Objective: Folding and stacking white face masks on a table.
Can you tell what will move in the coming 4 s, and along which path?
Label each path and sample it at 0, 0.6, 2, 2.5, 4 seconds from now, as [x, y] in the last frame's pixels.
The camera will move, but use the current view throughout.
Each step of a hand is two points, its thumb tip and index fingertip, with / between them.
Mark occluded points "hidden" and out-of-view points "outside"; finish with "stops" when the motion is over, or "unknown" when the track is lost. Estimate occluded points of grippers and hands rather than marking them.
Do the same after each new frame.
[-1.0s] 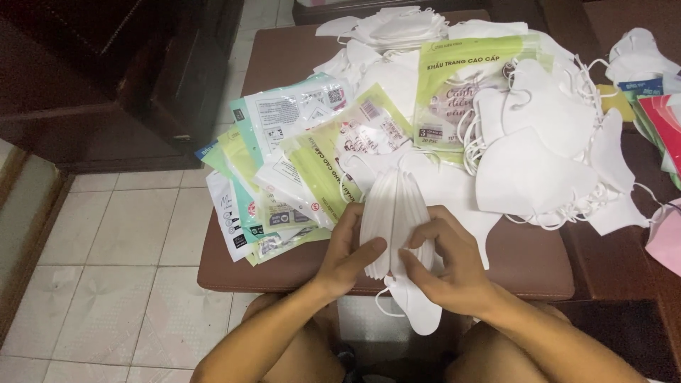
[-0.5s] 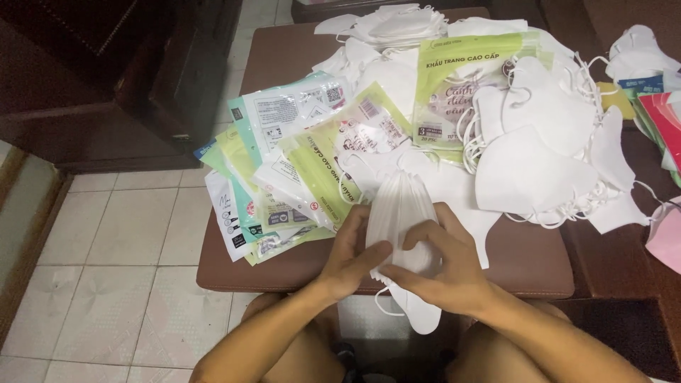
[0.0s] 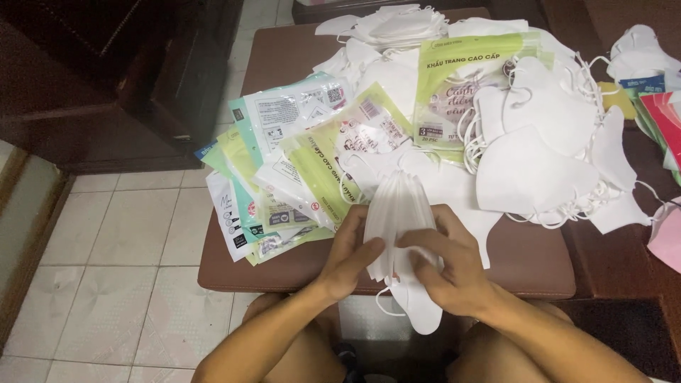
stack of folded white face masks: [400, 223] [403, 222] [397, 212] [399, 237] [390, 171]
left hand: [384, 249]/[387, 218] [380, 246]/[387, 218] [376, 248]/[379, 213] [401, 252]/[398, 224] [381, 158]/[356, 121]
right hand: [406, 262]/[418, 242] [422, 260]/[405, 241] [404, 270]/[411, 254] [418, 255]/[415, 237] [399, 142]/[400, 138]

